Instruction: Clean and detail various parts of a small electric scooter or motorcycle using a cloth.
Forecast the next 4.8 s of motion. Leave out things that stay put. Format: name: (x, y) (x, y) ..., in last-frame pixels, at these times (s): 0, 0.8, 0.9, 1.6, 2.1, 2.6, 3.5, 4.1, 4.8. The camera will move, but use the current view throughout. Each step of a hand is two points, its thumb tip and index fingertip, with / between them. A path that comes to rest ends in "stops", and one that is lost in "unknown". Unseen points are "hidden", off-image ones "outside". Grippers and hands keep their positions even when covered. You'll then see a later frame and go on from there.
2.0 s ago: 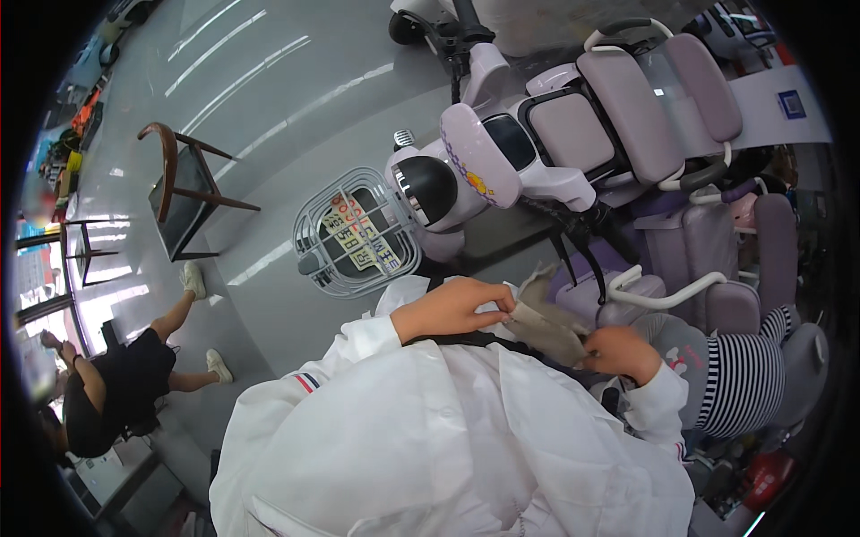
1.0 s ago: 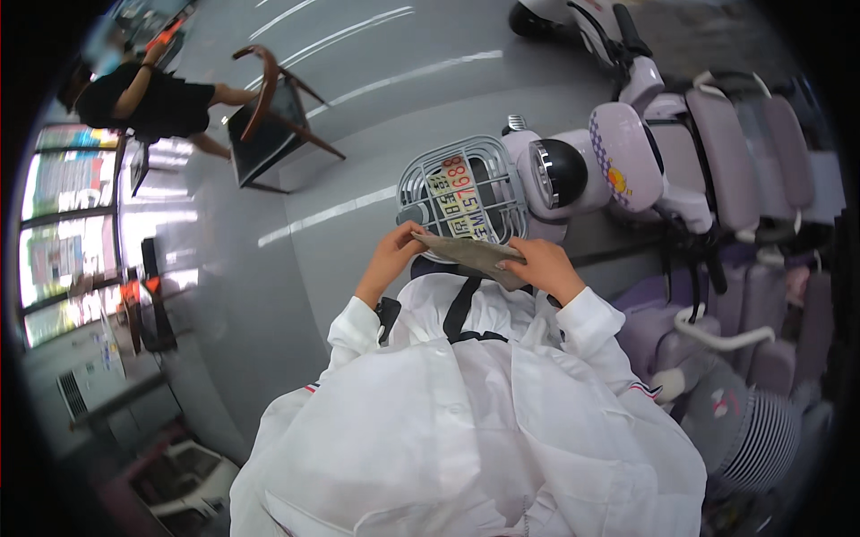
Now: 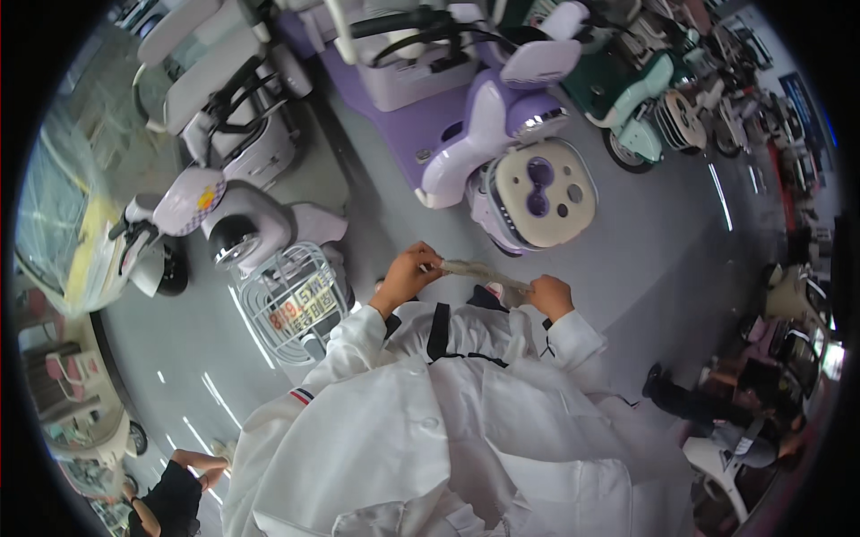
gray-brown cleaning cloth: (484, 275) (551, 197) (544, 194) (548, 167) (506, 183) (518, 205) (553, 179) (549, 183) (542, 191)
left hand: (440, 272)/(440, 264) (535, 219)/(541, 183) (521, 227)/(530, 195) (520, 199)/(528, 168) (493, 230)/(499, 206) (507, 262)/(524, 241) (553, 157)/(557, 144) (511, 205)/(520, 195) (520, 224)/(518, 216)
right hand: (524, 294)/(531, 292) (561, 231)/(573, 209) (543, 242)/(556, 215) (539, 189)/(555, 172) (509, 208)/(513, 183) (535, 244)/(536, 226) (570, 191)/(576, 183) (553, 239)/(561, 219) (542, 216)/(556, 204)

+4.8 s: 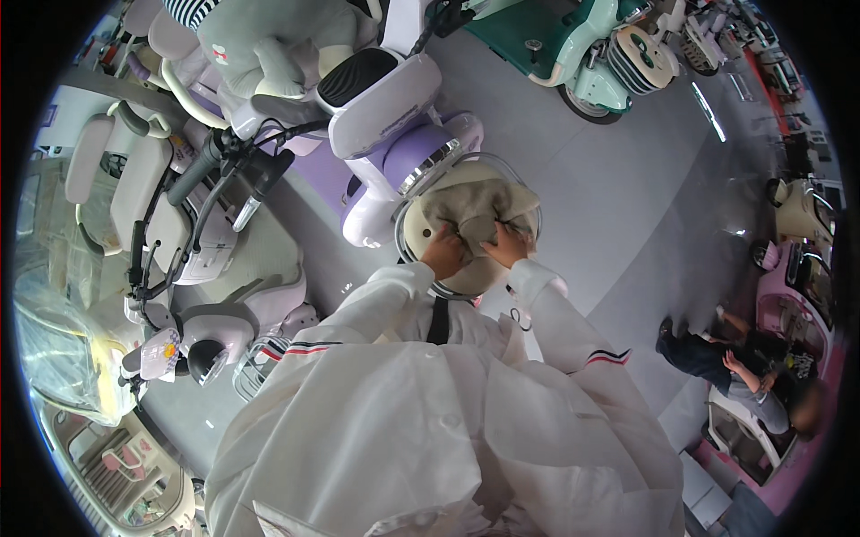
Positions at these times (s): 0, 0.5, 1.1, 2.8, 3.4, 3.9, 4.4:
gray-brown cleaning cloth: (477, 215) (474, 209) (477, 208) (460, 229) (458, 211) (465, 208) (461, 214)
left hand: (458, 262)/(455, 250) (454, 259)/(457, 242) (451, 234)/(449, 212) (429, 255)/(432, 230) (449, 243)/(442, 208) (447, 252)/(449, 217) (437, 241)/(443, 228)
right hand: (480, 246)/(498, 222) (487, 245)/(500, 214) (495, 242)/(508, 215) (472, 268)/(486, 236) (468, 219)/(482, 193) (469, 223)/(488, 197) (484, 209)/(488, 200)

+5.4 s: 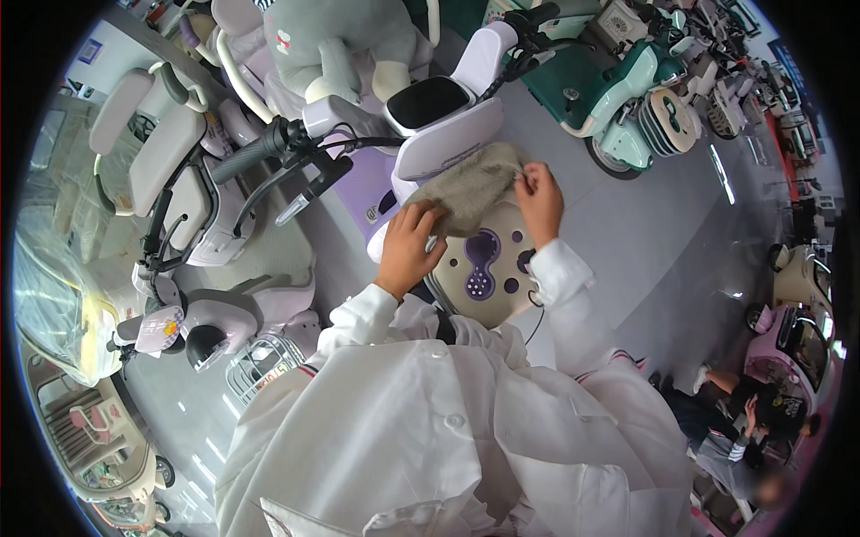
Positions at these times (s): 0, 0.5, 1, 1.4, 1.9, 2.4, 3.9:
gray-brown cleaning cloth: (466, 191) (464, 202) (463, 205) (468, 205) (464, 204) (469, 208) (511, 249)
left hand: (441, 238)/(445, 214) (462, 216)/(450, 183) (460, 204)/(443, 175) (472, 198)/(455, 166) (469, 199)/(439, 173) (475, 202)/(469, 172) (508, 276)/(516, 255)
right hand: (517, 180)/(524, 175) (478, 178)/(487, 166) (477, 184)/(477, 168) (475, 178)/(474, 161) (474, 164)/(477, 157) (480, 163)/(481, 155) (535, 243)/(508, 240)

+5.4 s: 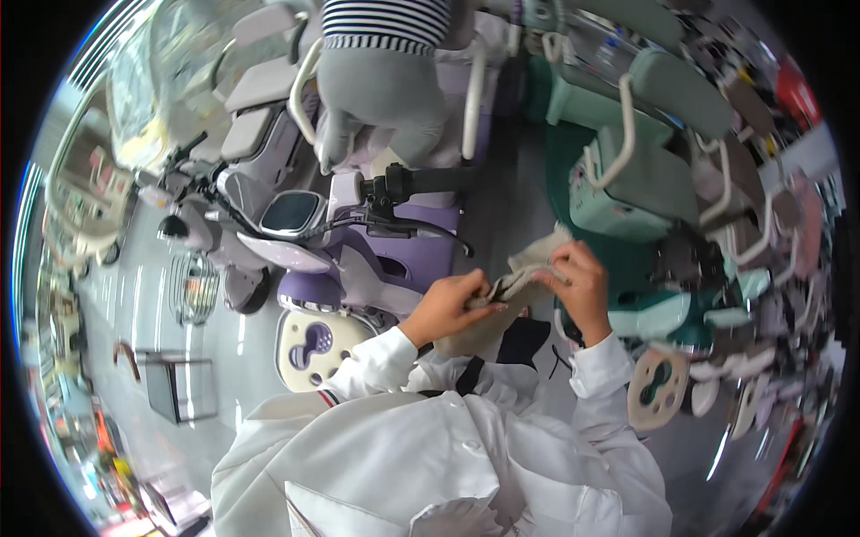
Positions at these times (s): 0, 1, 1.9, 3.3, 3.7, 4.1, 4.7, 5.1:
gray-brown cleaning cloth: (500, 298) (402, 199) (463, 205) (463, 209) (484, 207) (459, 155) (435, 166) (406, 179)
left hand: (499, 312)/(479, 291) (464, 179)/(415, 200) (476, 187)/(482, 204) (479, 205)/(471, 228) (477, 217)/(481, 229) (465, 167)/(450, 172) (418, 167)/(408, 178) (364, 231)/(332, 244)
right hand: (530, 275)/(554, 269) (431, 192)/(405, 184) (451, 204)/(446, 220) (440, 204)/(446, 221) (451, 184)/(453, 202) (450, 143)/(448, 148) (467, 162)/(433, 167) (374, 139)/(363, 142)

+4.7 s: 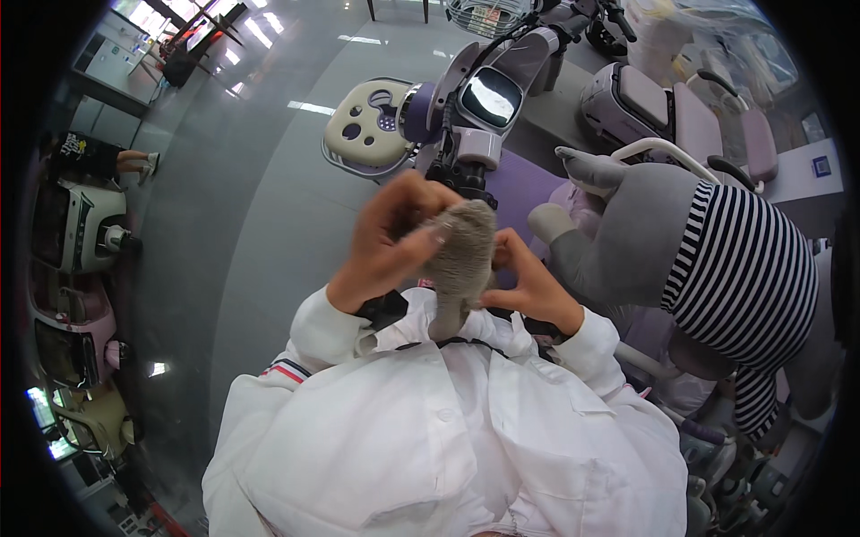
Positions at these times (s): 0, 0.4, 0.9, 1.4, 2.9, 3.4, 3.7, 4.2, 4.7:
gray-brown cleaning cloth: (460, 255) (475, 225) (449, 212) (459, 206) (465, 228) (464, 233) (466, 233) (463, 242) (462, 244)
left hand: (428, 225)/(414, 210) (404, 162)/(390, 127) (460, 256)/(452, 207) (448, 251)/(441, 213) (438, 223)/(447, 205) (443, 215)/(457, 205) (447, 213)/(469, 209) (453, 203)/(473, 203) (444, 239)/(460, 230)
right hand: (477, 300)/(485, 260) (550, 205)/(554, 192) (449, 259)/(465, 211) (456, 234)/(458, 199) (474, 231)/(504, 206) (471, 234)/(498, 204) (492, 210)/(486, 190) (494, 216)/(468, 206) (472, 247)/(463, 222)

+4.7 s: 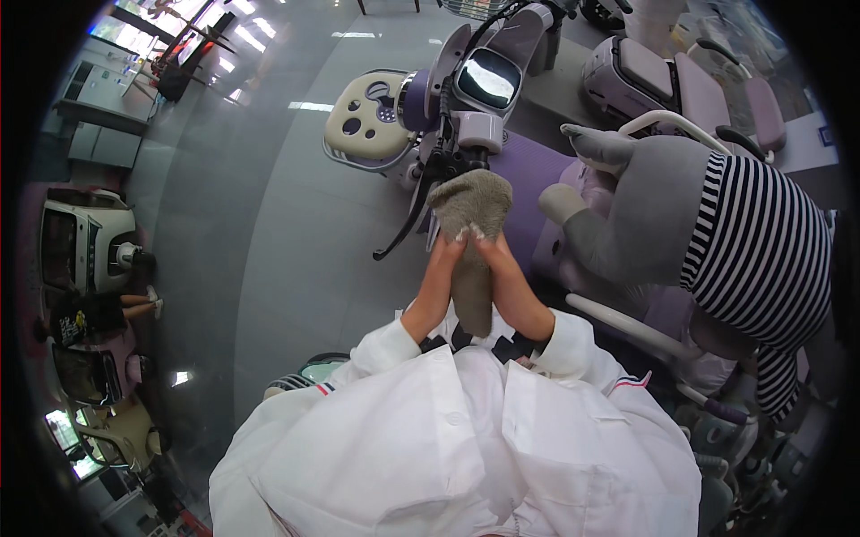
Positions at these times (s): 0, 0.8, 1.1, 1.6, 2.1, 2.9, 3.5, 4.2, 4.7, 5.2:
gray-brown cleaning cloth: (470, 231) (466, 255) (421, 287) (398, 229) (439, 209) (422, 229) (427, 223) (413, 227) (421, 204) (424, 210)
left hand: (450, 228)/(468, 216) (445, 270)/(451, 257) (396, 332)/(390, 311) (358, 205)/(347, 184) (421, 219)/(432, 180) (420, 204)/(446, 217) (418, 201)/(442, 213) (404, 203)/(431, 190) (405, 215)/(432, 182) (402, 227)/(423, 194)
right hand: (479, 234)/(470, 208) (460, 299)/(465, 245) (483, 317)/(487, 263) (453, 222)/(459, 191) (380, 249)/(415, 208) (417, 238)/(423, 219) (425, 234)/(419, 232) (423, 232)/(420, 225) (402, 228)/(448, 198) (413, 230)/(445, 203)

